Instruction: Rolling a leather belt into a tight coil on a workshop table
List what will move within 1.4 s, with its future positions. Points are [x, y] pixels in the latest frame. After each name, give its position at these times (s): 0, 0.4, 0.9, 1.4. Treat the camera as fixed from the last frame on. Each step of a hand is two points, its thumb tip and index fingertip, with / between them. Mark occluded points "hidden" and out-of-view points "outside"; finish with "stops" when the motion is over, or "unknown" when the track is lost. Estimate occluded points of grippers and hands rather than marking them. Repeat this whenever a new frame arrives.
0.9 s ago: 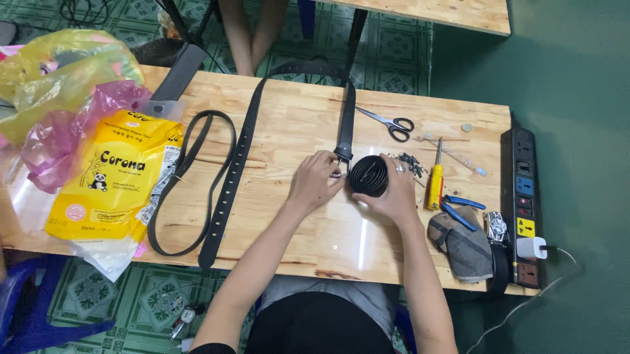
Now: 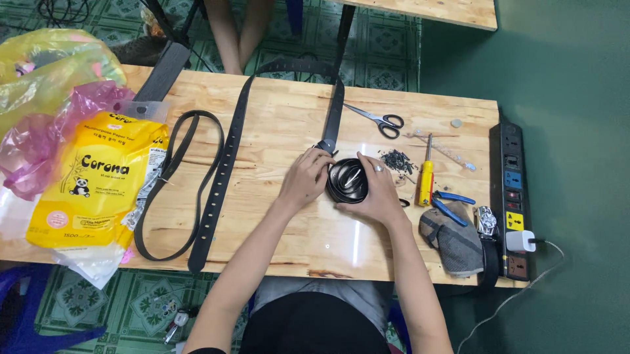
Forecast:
left hand: [324, 166]/[333, 164] [328, 164]/[333, 161] [329, 165]/[332, 163] [299, 215]/[294, 211]
right hand: [338, 210]/[359, 154] [337, 207]/[356, 154] [339, 202]/[353, 156] [342, 194]/[357, 157]

